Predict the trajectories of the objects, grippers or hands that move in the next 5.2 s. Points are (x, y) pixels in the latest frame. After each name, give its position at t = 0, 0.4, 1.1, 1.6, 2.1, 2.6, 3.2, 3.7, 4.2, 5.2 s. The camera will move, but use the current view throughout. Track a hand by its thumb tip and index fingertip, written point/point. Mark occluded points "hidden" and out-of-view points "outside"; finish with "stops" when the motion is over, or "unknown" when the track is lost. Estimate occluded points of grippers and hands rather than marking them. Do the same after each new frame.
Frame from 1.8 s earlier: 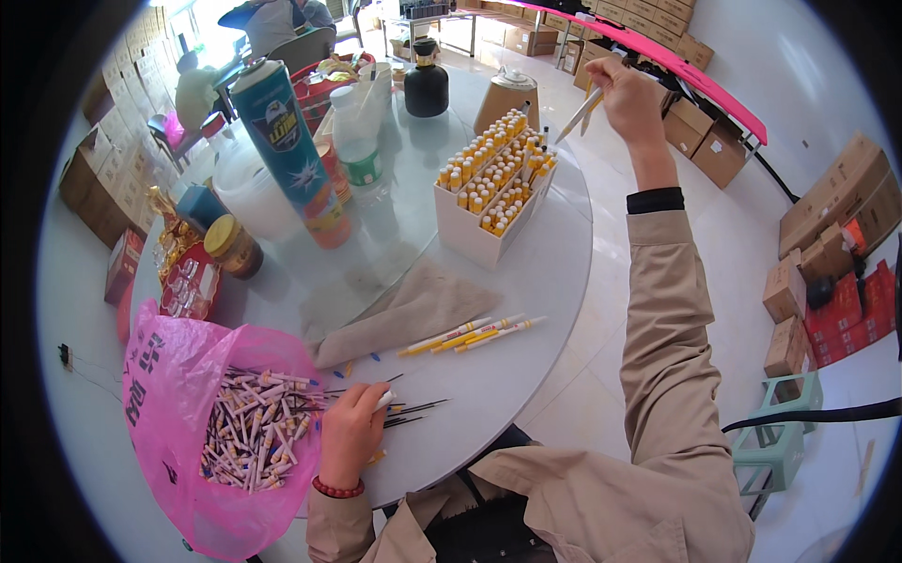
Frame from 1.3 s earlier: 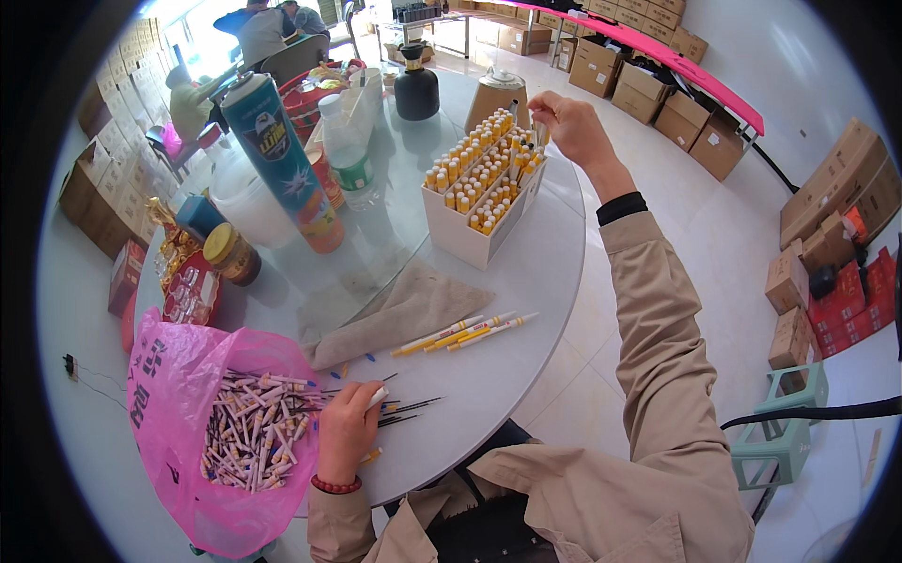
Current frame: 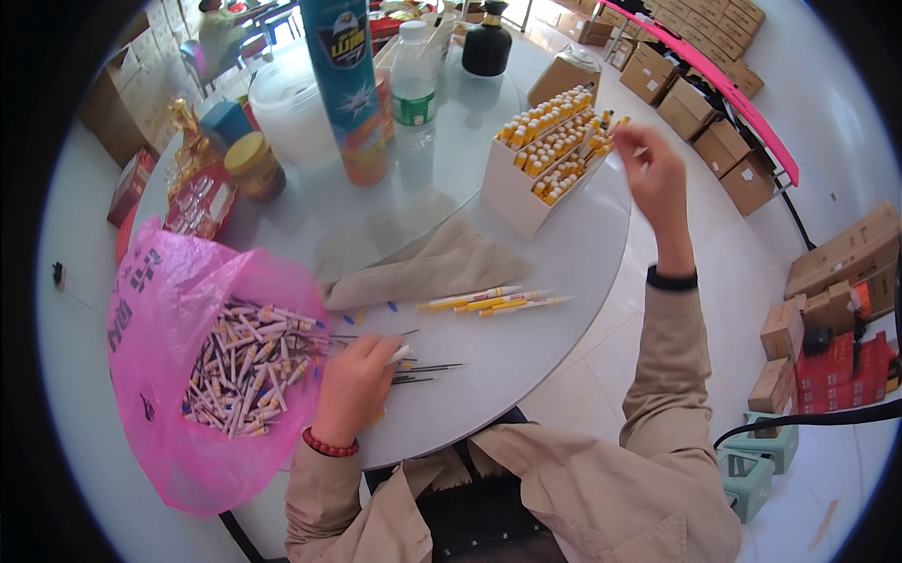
bunch of yellow and white pens: (492, 301) (463, 311) (498, 289) (686, 155) (623, 108) (614, 111) (602, 107) (609, 119) (603, 124) hidden
white pen barrel with yellow clip: (396, 356) (403, 354) (414, 307) (562, 216) (574, 210) (569, 224) (551, 261) (453, 326) (418, 341) (324, 340)
left hand: (390, 361)/(398, 344) (400, 357)/(405, 342) (432, 308)/(434, 267) (559, 227)/(568, 207) (567, 218)/(577, 201) (561, 229)/(573, 213) (542, 266)/(558, 248) (461, 329)/(470, 303) (425, 348)/(429, 320) (327, 329)/(345, 323)
right hand: (614, 150)/(611, 137) (501, 308)/(492, 301) (462, 304)/(463, 294) (671, 131)/(660, 140) (602, 100)/(603, 125) (613, 89)/(614, 90) (621, 86)/(611, 85) (609, 96)/(599, 90) (609, 93)/(602, 96) (530, 162)/(520, 143)

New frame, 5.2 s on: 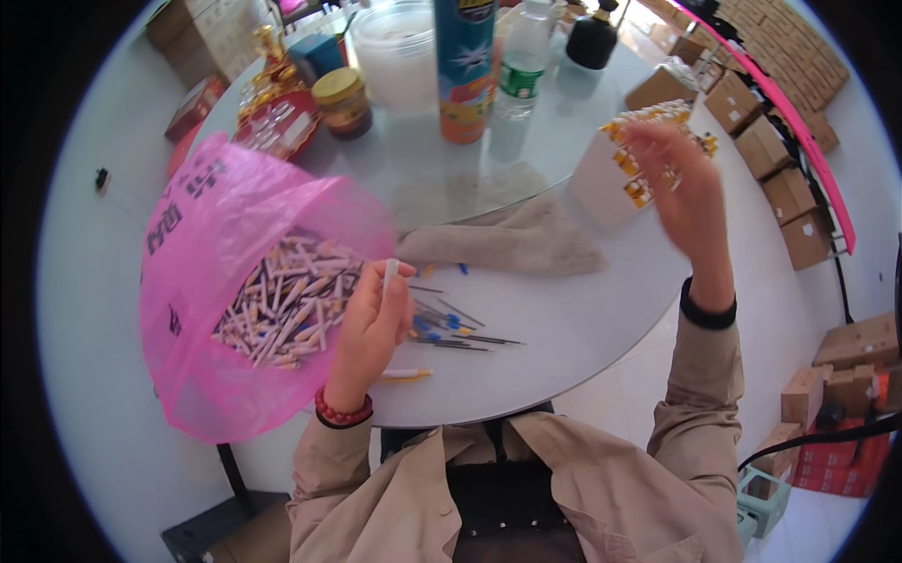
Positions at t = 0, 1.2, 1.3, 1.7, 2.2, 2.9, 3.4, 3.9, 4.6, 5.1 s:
white pen barrel with yellow clip: (389, 286) (370, 293) (375, 295) (325, 300) (436, 353) (350, 328) (366, 297) (377, 303) (376, 302) (386, 306)
thin white inner tube: hidden hidden hidden hidden hidden (363, 276) (393, 272) (404, 296) (404, 298) (414, 295)
pen refill with blue end: hidden hidden hidden hidden hidden hidden hidden (448, 331) (445, 317) (423, 305)
left hand: (396, 275)/(414, 274) (352, 274)/(381, 251) (357, 274)/(384, 252) (321, 297)/(329, 273) (438, 363)/(440, 343) (373, 324)/(370, 320) (389, 289)/(399, 278) (393, 296)/(412, 282) (401, 297)/(407, 285) (413, 305)/(426, 299)
right hand: (636, 161)/(629, 140) (455, 279)/(450, 273) (449, 287)/(443, 282) (442, 306)/(439, 301) (388, 293)/(382, 289) (389, 266)/(368, 259) (460, 289)/(451, 277) (465, 330)/(450, 324) (451, 311)/(445, 304) (433, 305)/(423, 292)

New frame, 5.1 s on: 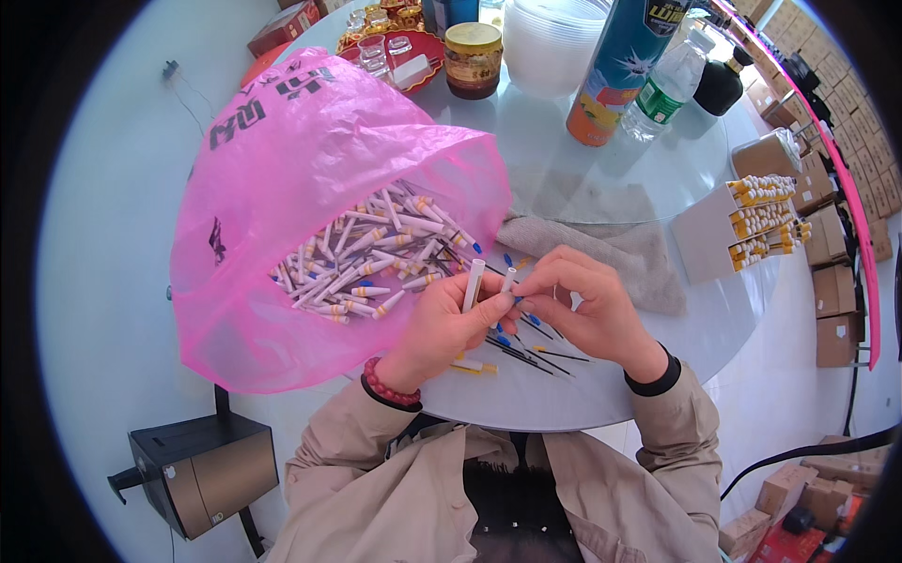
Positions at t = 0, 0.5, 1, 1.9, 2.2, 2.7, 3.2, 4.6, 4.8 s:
white pen barrel with yellow clip: (472, 287) (463, 278) (465, 280) (460, 284) (459, 284) (455, 282) (462, 286) (472, 299) (473, 298)
thin white inner tube: (506, 286) (491, 272) (495, 279) (499, 284) (499, 283) (490, 295) (491, 301) (498, 336) (497, 336)
pen refill with blue end: (519, 301) (505, 283) (509, 290) (512, 292) (513, 284) (512, 296) (509, 311) hidden hidden
left hand: (504, 296)/(516, 293) (491, 283)/(498, 281) (499, 290)/(504, 282) (506, 299)/(510, 285) (503, 295)/(509, 277) (490, 280)/(492, 259) (492, 283)/(508, 288) (519, 313)/(521, 315) (517, 314)/(519, 295)
right hand: (528, 304)/(525, 288) (562, 357)/(563, 347) (576, 304)/(568, 295) (573, 302)/(560, 288) (572, 294)/(557, 282) (574, 292)/(560, 282) (572, 299)/(560, 289) (547, 321)/(525, 287) (540, 324)/(524, 297)

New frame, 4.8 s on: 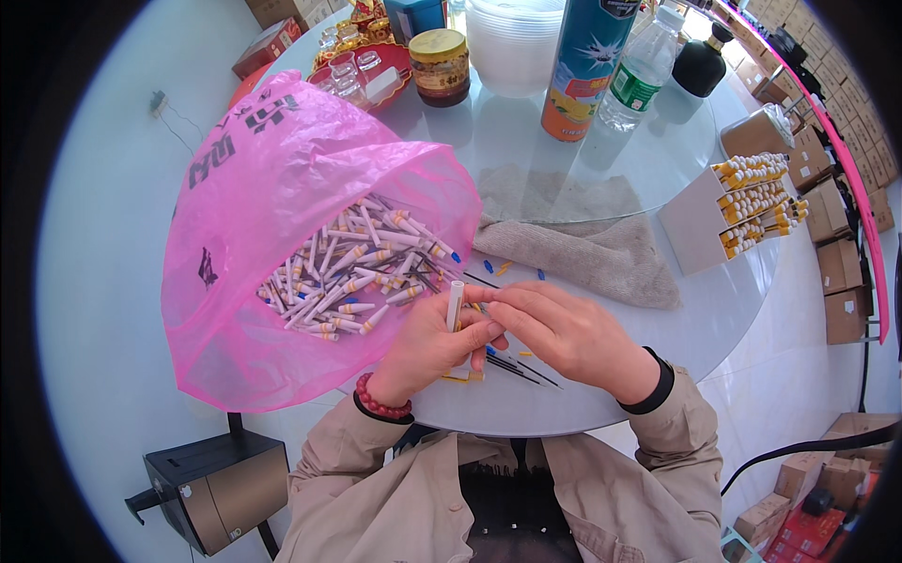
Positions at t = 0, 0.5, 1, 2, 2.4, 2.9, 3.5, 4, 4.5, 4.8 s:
white pen barrel with yellow clip: (454, 308) (431, 293) (436, 295) (469, 327) (473, 333) (480, 346) (481, 349) (477, 346) (480, 350) (471, 329)
thin white inner tube: (479, 345) (520, 287) (517, 296) (526, 284) (535, 279) (524, 305) (517, 315) (504, 312) (506, 322) hidden
pen refill with blue end: hidden (476, 313) (479, 321) (495, 299) (507, 293) hidden hidden (522, 291) (521, 307) (494, 297)
left hand: (498, 321)/(502, 301) (466, 295)/(472, 279) (473, 302)/(477, 287) (454, 279)/(503, 303) (476, 305)/(511, 317) (487, 317)/(519, 325) (491, 320)/(520, 323) (496, 315)/(510, 327) (495, 318)/(514, 322) (476, 299)/(491, 314)
right hand: (521, 330)/(501, 305) (570, 292)/(556, 268) (572, 296)/(551, 277) (576, 280)/(556, 269) (589, 274)/(568, 261) (575, 290)/(560, 282) (562, 309)/(536, 298) (552, 293)/(531, 267) (535, 306)/(529, 296) (525, 302)/(523, 289)

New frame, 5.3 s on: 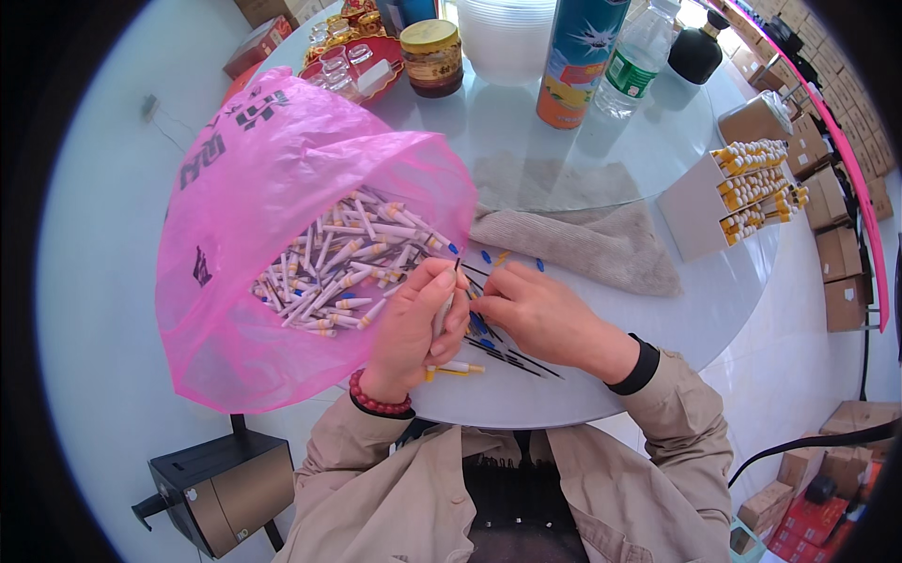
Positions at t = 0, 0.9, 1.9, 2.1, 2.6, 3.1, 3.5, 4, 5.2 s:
white pen barrel with yellow clip: (443, 311) (465, 328) (467, 332) (465, 336) (447, 317) (453, 322) (461, 329) (461, 332) (455, 371)
pen refill with blue end: (457, 265) (488, 284) hidden hidden (463, 262) (472, 273) (485, 282) (486, 285) hidden
small metal spring: hidden (518, 255) (493, 287) (489, 293) hidden hidden hidden hidden hidden
small yellow plastic sleeve: (500, 258) (500, 258) hidden hidden hidden (507, 247) (495, 267) (495, 270) (480, 333)
left hand: (442, 270)/(459, 282) (474, 289)/(486, 303) (477, 293)/(495, 306) (473, 291)/(492, 302) (447, 272)/(466, 278) (458, 278)/(476, 289) (469, 285)/(486, 297) (469, 287)/(487, 299) (447, 345)/(473, 355)
right hand: (499, 318)/(486, 312) (529, 249)/(521, 242) (500, 284)/(494, 258) (498, 289)/(493, 254) (518, 269)/(507, 263) (512, 255)/(504, 245) (502, 263)/(490, 257) (500, 272)/(481, 257) (478, 275)/(472, 265)

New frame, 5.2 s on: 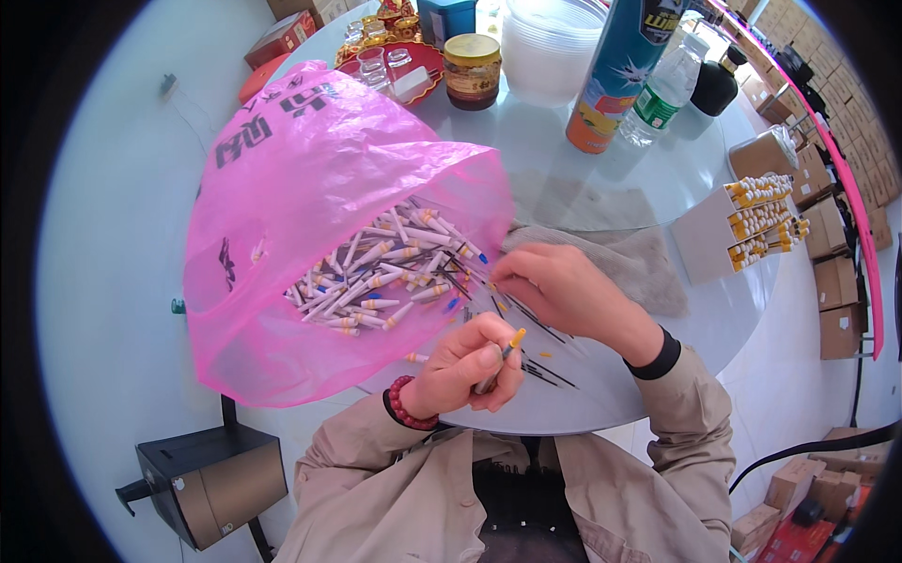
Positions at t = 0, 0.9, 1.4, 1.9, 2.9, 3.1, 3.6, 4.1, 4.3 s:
white pen barrel with yellow clip: (490, 373) (493, 380) (498, 360) (505, 354) stops
small yellow plastic sleeve: (517, 338) (534, 339) (532, 305) (535, 300) hidden hidden hidden hidden hidden
white pen tip section with yellow rings: hidden hidden (584, 251) (569, 269) (535, 313) (535, 315) (528, 308) stops
left hand: (485, 348)/(508, 359) (499, 351)/(520, 364) (504, 322)/(523, 334) (508, 315)/(528, 330) (505, 319)/(542, 345) (505, 317)/(544, 338) (500, 309)/(543, 325) stops
right hand: (508, 285)/(503, 275) (455, 258)/(451, 250) (589, 249)/(578, 234) (576, 275)/(561, 246) (538, 323)/(530, 314) (535, 324)/(537, 316) (521, 315)/(538, 315) (531, 306)/(523, 306) (522, 301)/(517, 301)

